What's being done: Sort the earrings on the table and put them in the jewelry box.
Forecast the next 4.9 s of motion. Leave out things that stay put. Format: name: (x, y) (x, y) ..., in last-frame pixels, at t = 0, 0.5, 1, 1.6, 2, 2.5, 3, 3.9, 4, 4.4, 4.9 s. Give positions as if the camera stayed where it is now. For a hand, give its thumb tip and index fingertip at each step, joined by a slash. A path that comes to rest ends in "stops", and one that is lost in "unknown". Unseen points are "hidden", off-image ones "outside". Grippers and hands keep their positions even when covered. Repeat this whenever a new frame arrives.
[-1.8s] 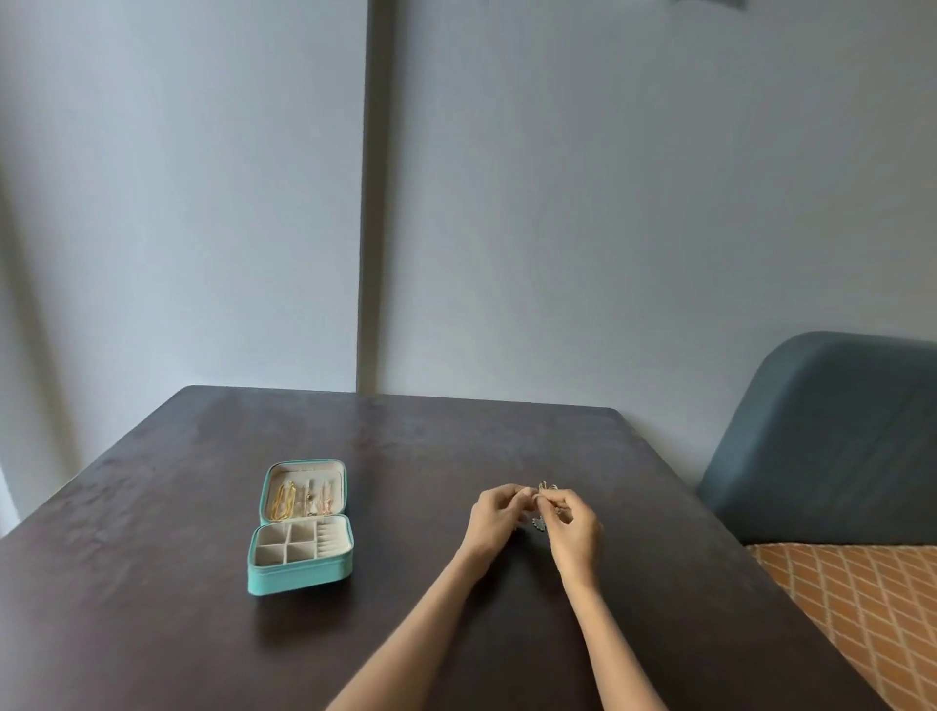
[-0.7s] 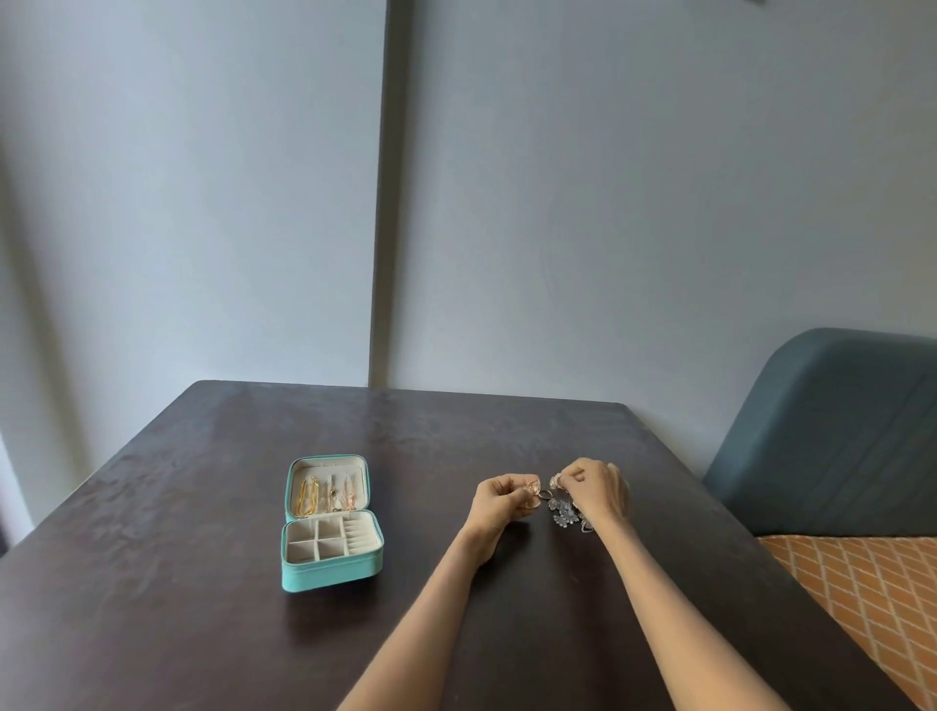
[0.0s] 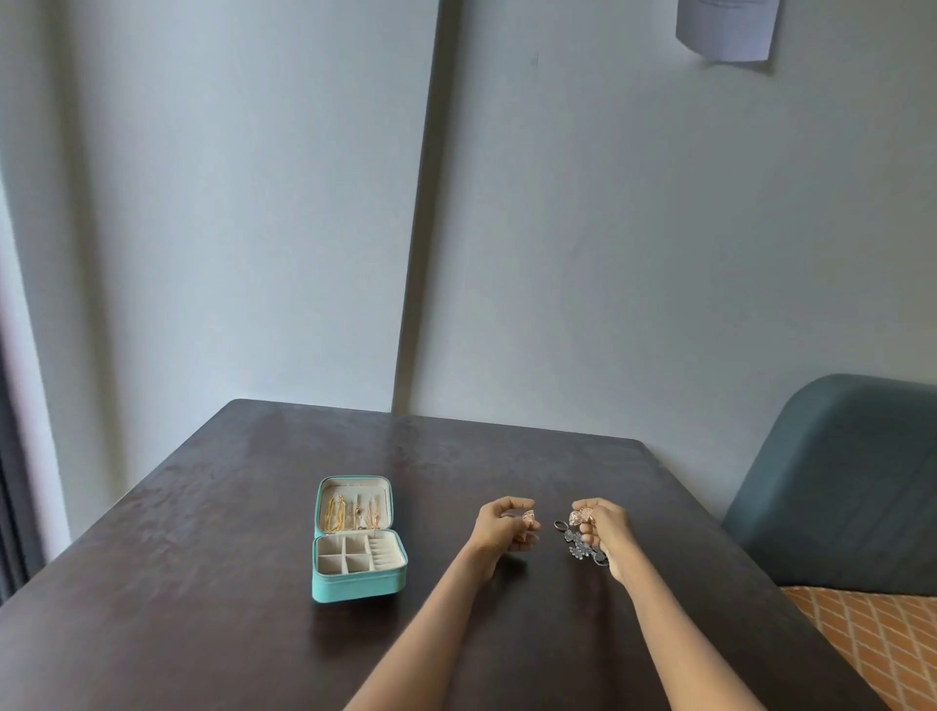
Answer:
rose gold earrings: (575, 517) (583, 524) (557, 505) (487, 525) (523, 534) (567, 545) (544, 501) (362, 558) (360, 561) (351, 590) (350, 591)
left hand: (520, 532)/(532, 513) (529, 533)/(545, 522) (533, 518)/(539, 512) (474, 500)/(478, 499) (508, 554)/(514, 554) (550, 543)/(566, 541) (521, 497)/(527, 493) (352, 545)/(357, 542) (352, 556)/(354, 550) (360, 580)/(352, 565) (337, 573)/(333, 562)
right hand: (595, 523)/(575, 510) (580, 513)/(571, 506) (560, 493)/(555, 489) (503, 532)/(490, 537) (548, 566)/(529, 577) (577, 545)/(565, 535) (550, 515)/(536, 483) (361, 570)/(373, 550) (363, 577)/(370, 551) (374, 561)/(377, 550) (372, 559)/(374, 552)

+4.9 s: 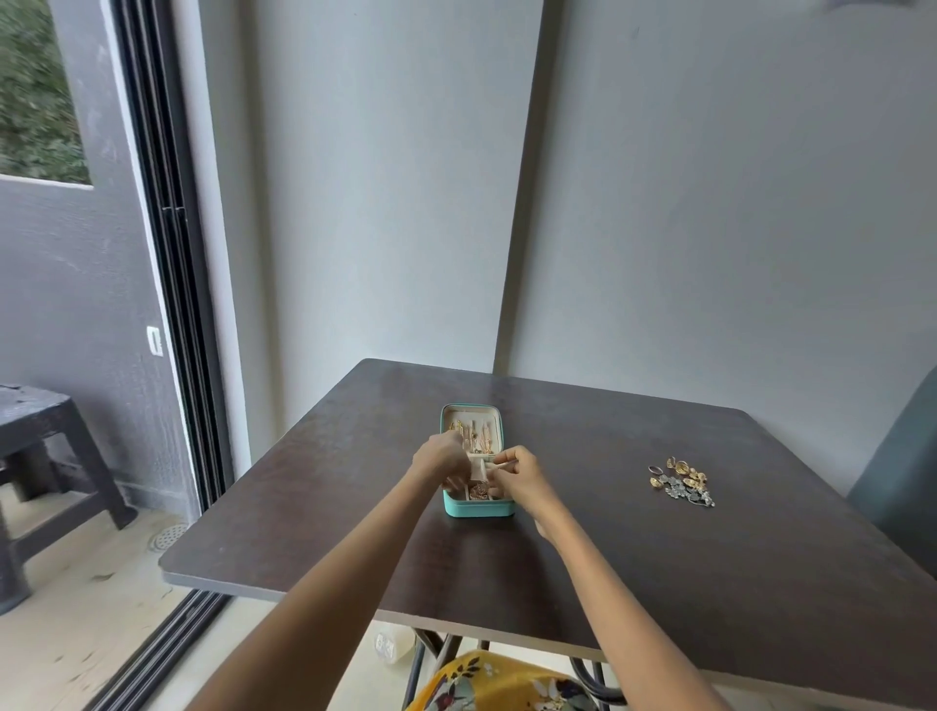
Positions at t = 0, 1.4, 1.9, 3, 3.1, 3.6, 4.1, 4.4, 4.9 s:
ornate silver earrings: (675, 488) (675, 488) (675, 488) (675, 488) (675, 488) (675, 488) (668, 481) (671, 471) (658, 464)
left hand: (464, 480)/(461, 471) (503, 451)/(504, 452) (619, 472)/(625, 470) (642, 470)/(653, 456) (642, 471)/(654, 457) (661, 476)/(671, 468) (666, 473)/(673, 467) (670, 467)/(675, 465) (650, 467)/(651, 463)
right hand: (491, 471)/(494, 465) (520, 473)/(524, 469) (635, 485)/(629, 481) (691, 470)/(686, 473) (682, 472)/(678, 474) (718, 490)/(700, 477) (674, 479)/(676, 477) (675, 476)/(672, 467) (698, 482)/(687, 473)

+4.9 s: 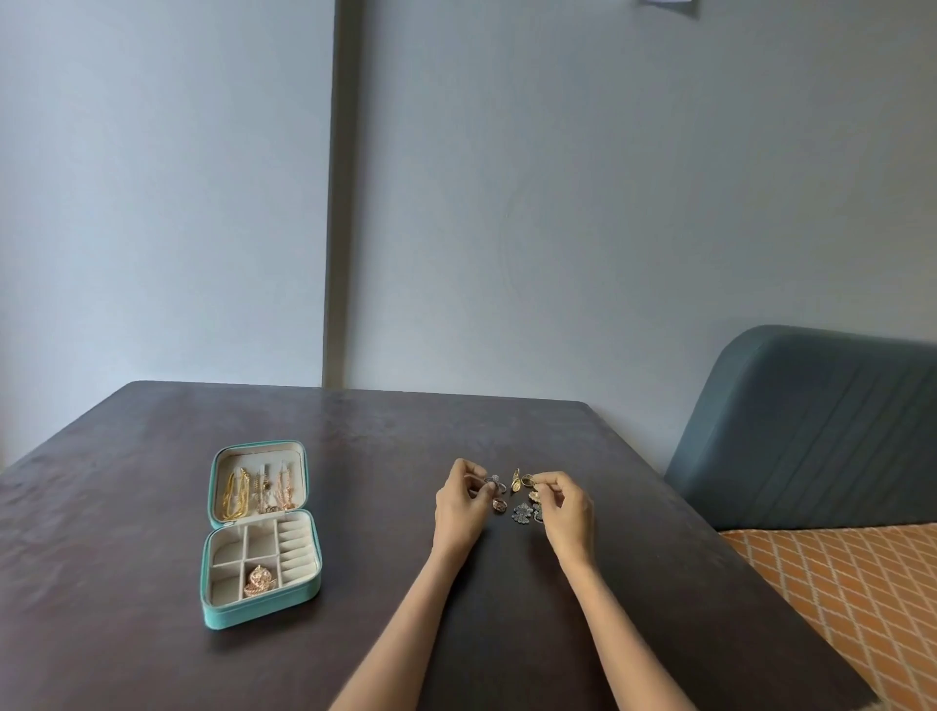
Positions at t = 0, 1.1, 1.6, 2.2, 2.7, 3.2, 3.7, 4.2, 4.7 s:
ornate silver earrings: (496, 484) (495, 486) (461, 456) (303, 463) (236, 536) (229, 539) (231, 542) (228, 545) (225, 549)
left hand: (489, 487)/(488, 484) (486, 485)/(497, 480) (444, 451)/(445, 452) (279, 465)/(281, 473) (225, 527)/(206, 516) (210, 522)/(205, 528) (222, 541)/(221, 530) (271, 484)/(276, 477) (491, 537)/(501, 514)
right hand: (538, 495)/(527, 486) (510, 480)/(506, 480) (463, 454)/(457, 451) (311, 459)/(303, 459) (245, 521)/(236, 523) (248, 509)/(247, 512) (252, 517)/(234, 524) (319, 486)/(310, 481) (540, 518)/(535, 503)

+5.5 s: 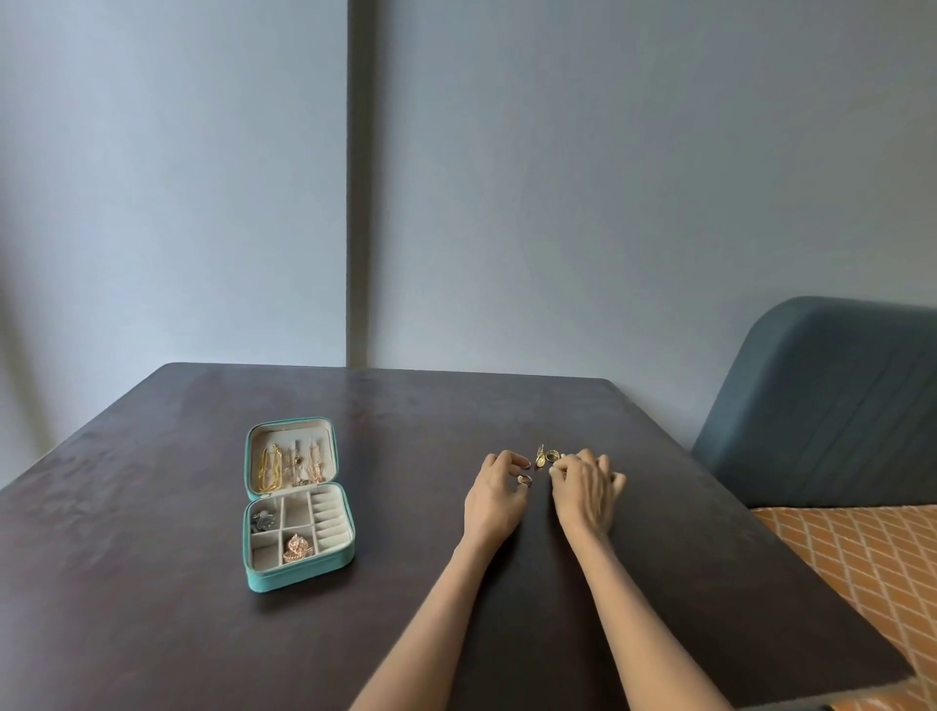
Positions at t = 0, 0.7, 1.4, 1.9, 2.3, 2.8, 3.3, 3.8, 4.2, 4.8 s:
gold earrings: hidden (544, 472) (538, 474) (530, 468) (518, 456) (514, 453) (507, 441) (507, 453) (510, 462) (517, 458)
left hand: (522, 482)/(529, 467) (522, 479)/(529, 466) (516, 477)/(527, 465) (529, 471)/(530, 473) (510, 462)/(510, 465) (511, 460)/(512, 465) (499, 449)/(489, 433) (514, 457)/(519, 452) (509, 463)/(511, 448) (513, 461)/(524, 449)
right hand: (558, 465)/(559, 465) (551, 468)/(549, 469) (542, 465)/(544, 472) (536, 459)/(532, 465) (523, 467)/(528, 465) (523, 464)/(525, 468) (515, 436)/(503, 426) (516, 453)/(512, 453) (593, 473)/(584, 461) (557, 462)/(566, 465)

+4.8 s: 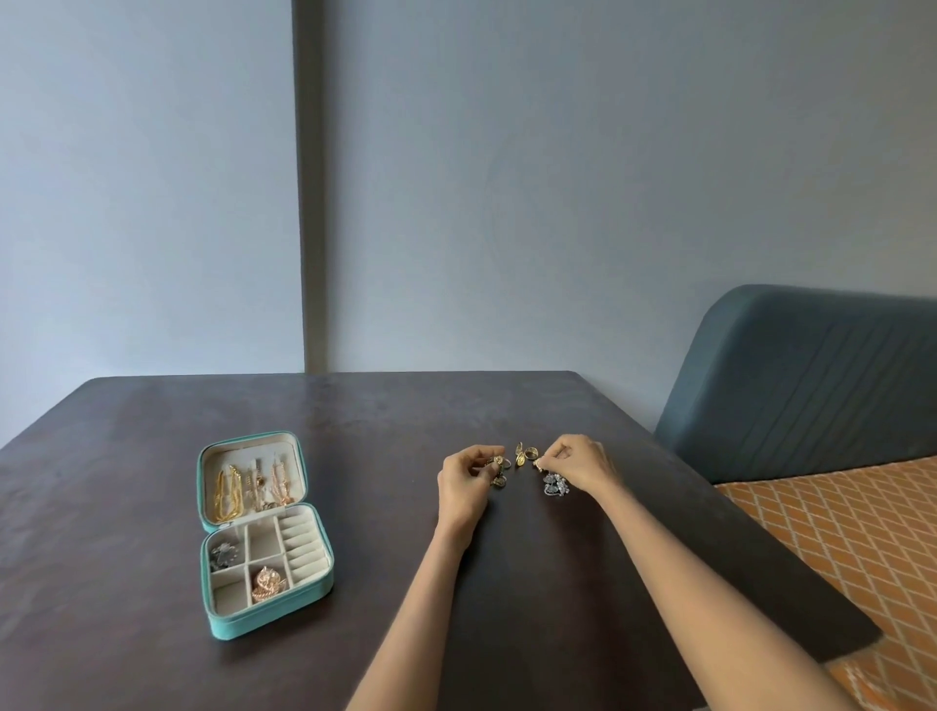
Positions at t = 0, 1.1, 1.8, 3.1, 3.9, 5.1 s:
gold earrings: (498, 463) (479, 439) (321, 467) (276, 525) (264, 544) (264, 544)
left hand: (493, 466)/(505, 453) (473, 435)/(481, 424) (326, 466)/(326, 462) (254, 516)/(257, 511) (233, 518)/(251, 493) (491, 511)/(498, 486)
right hand: (537, 464)/(547, 466) (480, 426)/(471, 414) (326, 454)/(322, 455) (289, 520)/(281, 502) (303, 496)/(286, 489) (555, 496)/(555, 487)

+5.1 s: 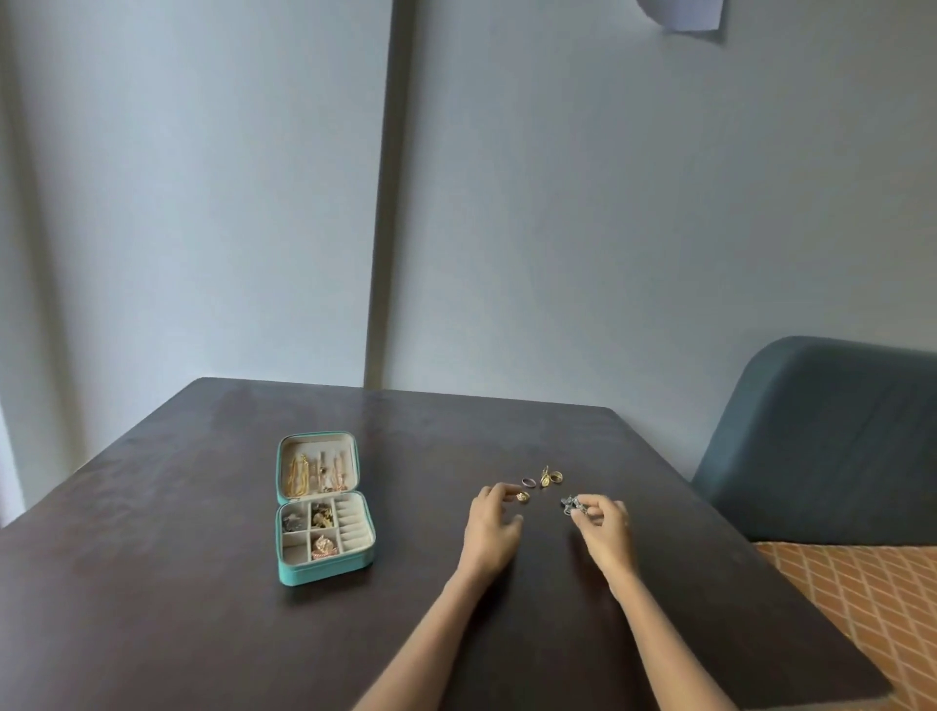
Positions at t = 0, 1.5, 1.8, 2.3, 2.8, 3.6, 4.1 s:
silver dangling earring: (571, 504) (520, 493) (520, 494) (503, 490) (514, 501) stops
left hand: (512, 519)/(521, 498) (517, 489)/(518, 481) (513, 493)/(521, 483) (496, 488)/(501, 469) (510, 489)/(512, 476) (513, 493)/(518, 486) (511, 492)/(521, 489)
right hand: (574, 516)/(575, 507) (514, 503)/(516, 493) (526, 498)/(519, 494) (523, 497)/(522, 495) (522, 493)/(520, 490) stops

